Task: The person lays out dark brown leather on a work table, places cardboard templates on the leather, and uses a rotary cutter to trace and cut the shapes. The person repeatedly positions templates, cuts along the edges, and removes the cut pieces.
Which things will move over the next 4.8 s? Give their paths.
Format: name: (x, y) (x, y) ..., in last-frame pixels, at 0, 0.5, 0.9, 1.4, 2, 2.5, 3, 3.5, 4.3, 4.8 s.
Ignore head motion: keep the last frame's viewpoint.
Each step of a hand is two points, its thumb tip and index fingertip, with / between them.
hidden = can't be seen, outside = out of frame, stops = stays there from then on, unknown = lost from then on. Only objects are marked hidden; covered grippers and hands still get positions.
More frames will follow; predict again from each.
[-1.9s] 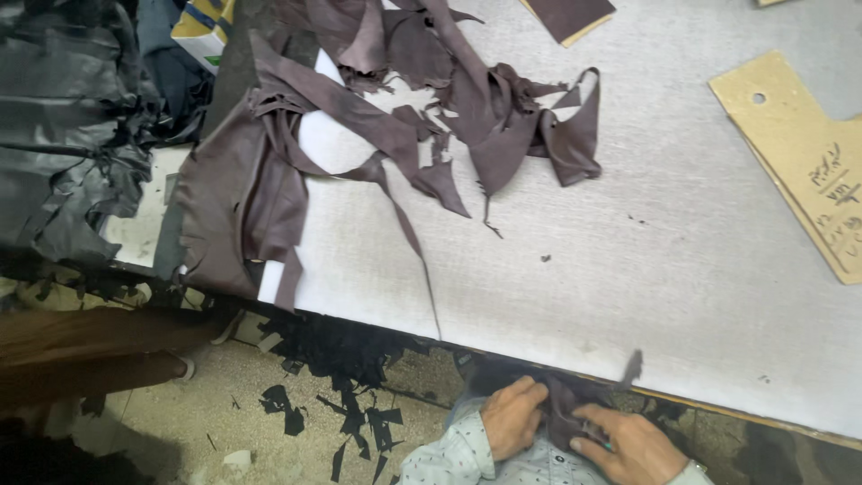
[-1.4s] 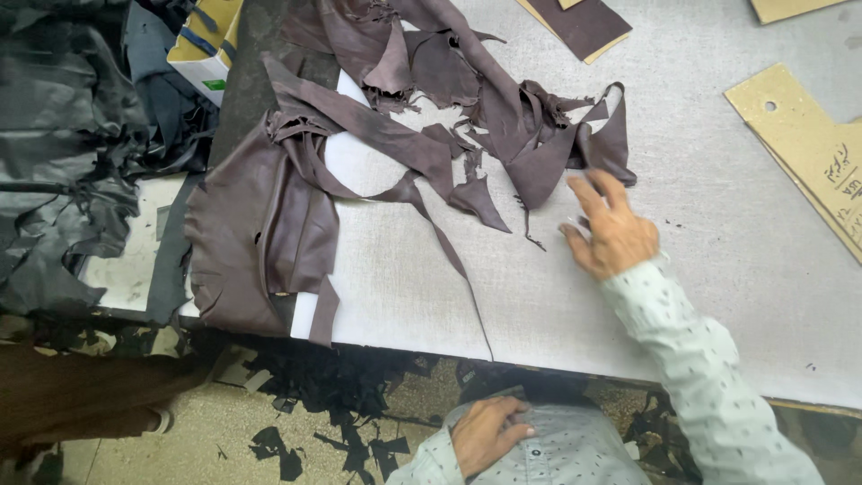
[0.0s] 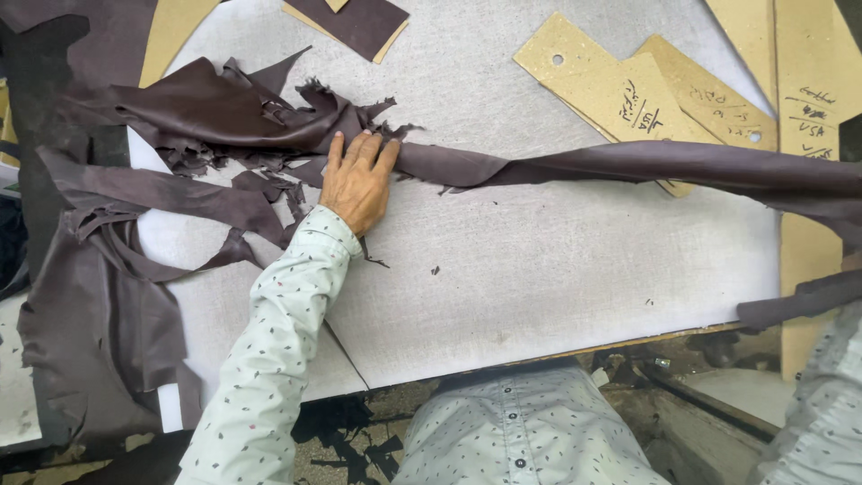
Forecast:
ragged brown leather hide with long strip: (498, 168) (434, 226) (424, 257) (422, 253) (439, 254) (448, 255) (422, 251) (497, 215) (442, 225) (422, 258)
teal-handled cutter: (668, 253) (679, 237) (689, 224) (711, 247) (785, 354) (763, 327) (744, 305) (756, 264) (644, 207) hidden
left hand: (376, 170)/(391, 138) (288, 227)/(274, 236) (281, 277)/(246, 269) (488, 314)/(465, 243) (525, 328)/(501, 247) (641, 361)/(642, 261) (537, 230)/(508, 175) (481, 197)/(467, 205) (414, 248)/(409, 219) (605, 318)/(575, 227)

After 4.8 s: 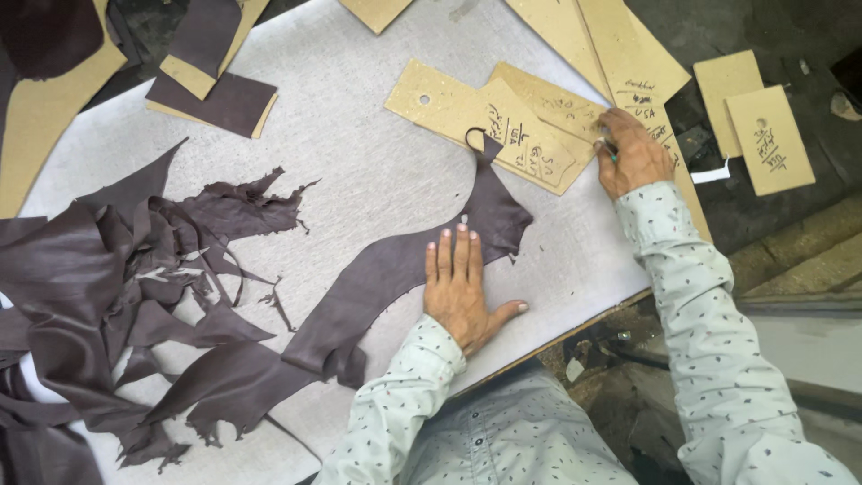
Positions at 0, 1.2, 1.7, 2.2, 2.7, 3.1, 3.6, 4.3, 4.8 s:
narrow rectangular cardboard template: (559, 108) (541, 107) (581, 188) (617, 172) (425, 238) (444, 238) (445, 241) (452, 248) (446, 250)
teal-handled cutter: hidden hidden (631, 232) (696, 232) (485, 202) (545, 257) (541, 260) (456, 279) (525, 248)
left hand: (522, 307)/(468, 233) (442, 327)/(371, 277) (495, 319)/(430, 254) (450, 315)/(386, 264) (382, 293)/(363, 253) (385, 287)/(377, 259) (390, 290)/(380, 267) (407, 268)/(440, 250) (405, 275)/(444, 248)
right hand: (600, 145)/(603, 115) (570, 140)/(601, 106) (603, 224)/(613, 207) (640, 224)/(644, 214) (479, 210)/(472, 197) (540, 260)/(521, 229) (537, 261)/(521, 223) (437, 295)/(416, 290) (491, 263)/(471, 260)

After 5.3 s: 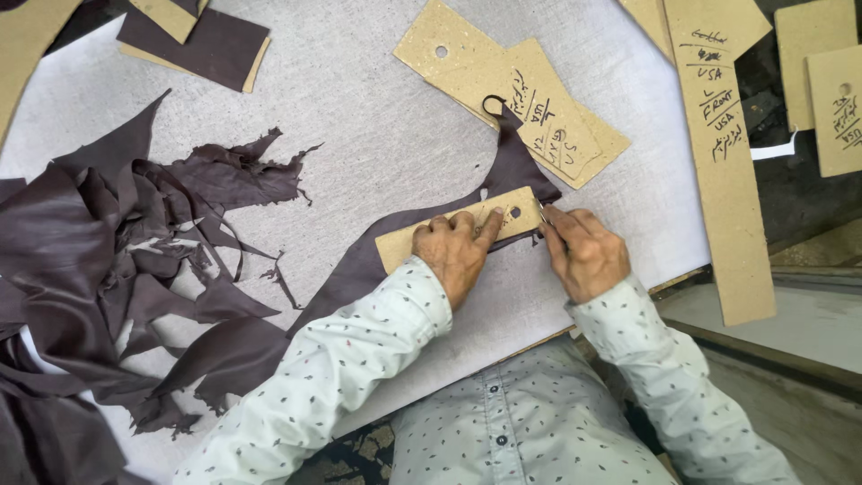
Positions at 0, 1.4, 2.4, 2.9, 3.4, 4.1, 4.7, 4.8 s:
ragged brown leather hide with long strip: (249, 350) (249, 350) (249, 350) (249, 350) (249, 350) (275, 357) (247, 331) (259, 329)
narrow rectangular cardboard template: (458, 226) (480, 221) (482, 223) (495, 228) (507, 296) (507, 296) (507, 296) (494, 275)
teal-handled cutter: (550, 226) (465, 221) (454, 306) (448, 350) (531, 265) (680, 111) (562, 268) (546, 290)
rectangular cut leather piece: hidden hidden hidden hidden (481, 235) (640, 137) outside outside
left hand: (461, 252)/(494, 210) (541, 326)/(487, 256) (458, 219)/(491, 201) (458, 242)/(483, 220) (442, 288)/(436, 247) (441, 259)/(420, 214) (407, 252)/(401, 241) (410, 237)/(410, 226)
right hand: (549, 225)/(549, 206) (424, 246)/(400, 232) (401, 278)/(401, 262) (458, 349)/(449, 324) (523, 230)/(554, 205) (629, 124)/(626, 107) (497, 201)/(497, 149) (516, 294)/(515, 233)

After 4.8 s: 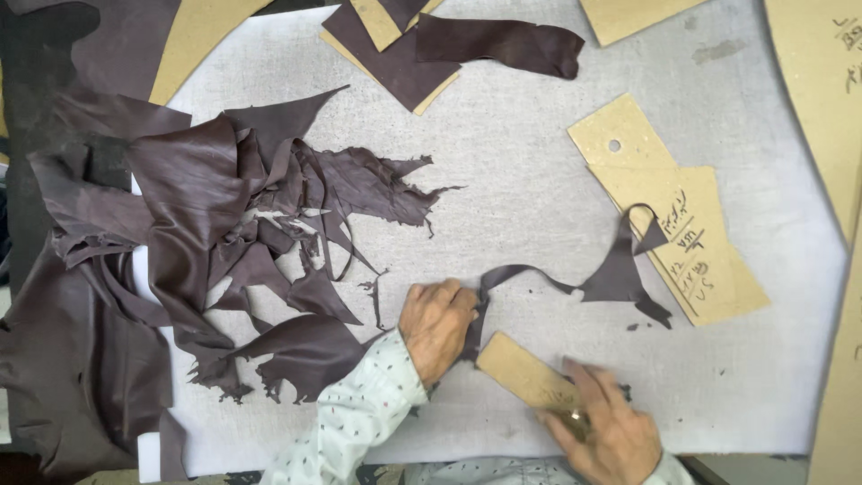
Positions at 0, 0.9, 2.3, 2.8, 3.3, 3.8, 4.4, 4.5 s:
ragged brown leather hide with long strip: (317, 350) (407, 332) (268, 409) stops
narrow rectangular cardboard template: (539, 384) (743, 355) (762, 350) (473, 351) (459, 353) (464, 358) stops
teal-handled cutter: (582, 420) hidden hidden hidden hidden (561, 411) (544, 382) (477, 362)
curly leather offcut: (620, 273) (630, 303) (598, 405) stops
left hand: (471, 308)/(476, 297) (352, 359)/(357, 331) (458, 436)/(406, 356) (385, 399)/(372, 360) (388, 383)/(396, 359) (384, 385)/(391, 357) (491, 465)/(471, 377) (506, 481)/(477, 380)
right hand: (548, 408)/(573, 351) (628, 315)/(659, 302) (759, 402)/(785, 403) (537, 341)/(534, 326) (551, 405)/(543, 362) (557, 411)/(547, 363) (551, 400)/(547, 372) (491, 376)/(479, 355)

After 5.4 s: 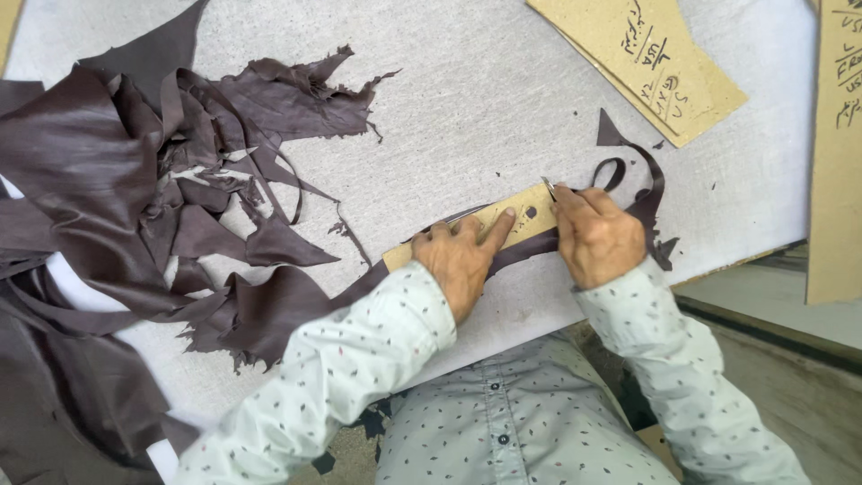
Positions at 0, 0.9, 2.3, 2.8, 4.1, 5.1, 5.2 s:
narrow rectangular cardboard template: (478, 226) (505, 221) (462, 189) (371, 135) stops
teal-handled cutter: (558, 199) hidden (629, 237) (628, 168) hidden (444, 266) (435, 266)
rectangular cut leather piece: hidden hidden (494, 221) (534, 184) outside hidden hidden
curly leather offcut: (646, 202) (646, 202) (636, 168) (649, 145) stops
left hand: (467, 270)/(505, 215) (477, 235)/(522, 203) (436, 237)/(444, 174) (523, 214)/(515, 187) (289, 301)/(212, 263) outside outside
right hand: (567, 210)/(565, 191) (402, 285)/(402, 274) (591, 220)/(609, 193) (582, 154)/(592, 135) (385, 78)/(362, 50) (412, 263)/(413, 248) (404, 264)/(406, 255)

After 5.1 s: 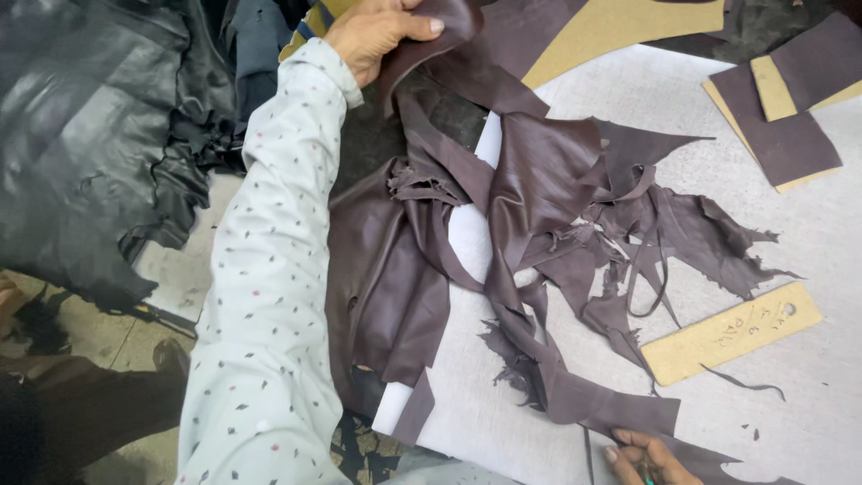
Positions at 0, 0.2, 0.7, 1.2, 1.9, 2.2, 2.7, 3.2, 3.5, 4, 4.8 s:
ragged brown leather hide with long strip: (532, 350) (532, 350) (532, 350) (500, 364) (471, 339) (487, 324) (487, 324) (487, 324) (487, 324) (529, 394) (586, 390)
narrow rectangular cardboard template: (730, 333) (730, 333) (730, 333) (730, 333) (730, 333) (753, 346) (801, 405) stops
teal-handled cutter: (646, 476) (641, 468) outside outside outside outside outside outside outside outside outside
wide brown leather remnant with tail: (391, 276) (391, 276) (391, 276) (391, 276) (391, 276) (391, 276) (404, 289) (411, 289) (423, 302) (399, 273) (399, 273)
smooth brown leather panel: (451, 34) (495, 42) (547, 39) hidden hidden hidden hidden hidden hidden hidden hidden
left hand: (443, 28)/outside (480, 51)/(504, 27) (509, 65)/(536, 25) (659, 461)/(672, 411) (634, 468)/(630, 438) (700, 396)/(679, 349) (628, 348)/(637, 330) (578, 361)/(600, 325) (565, 413)/(589, 354) (568, 403)/(570, 389) (644, 406)/(628, 393)
right hand: (612, 440)/(624, 430) (607, 435)/(615, 430) (603, 451)/(608, 447) outside outside outside (783, 475)/(810, 455) (679, 478)/(714, 456) (806, 449)/(810, 447) outside outside

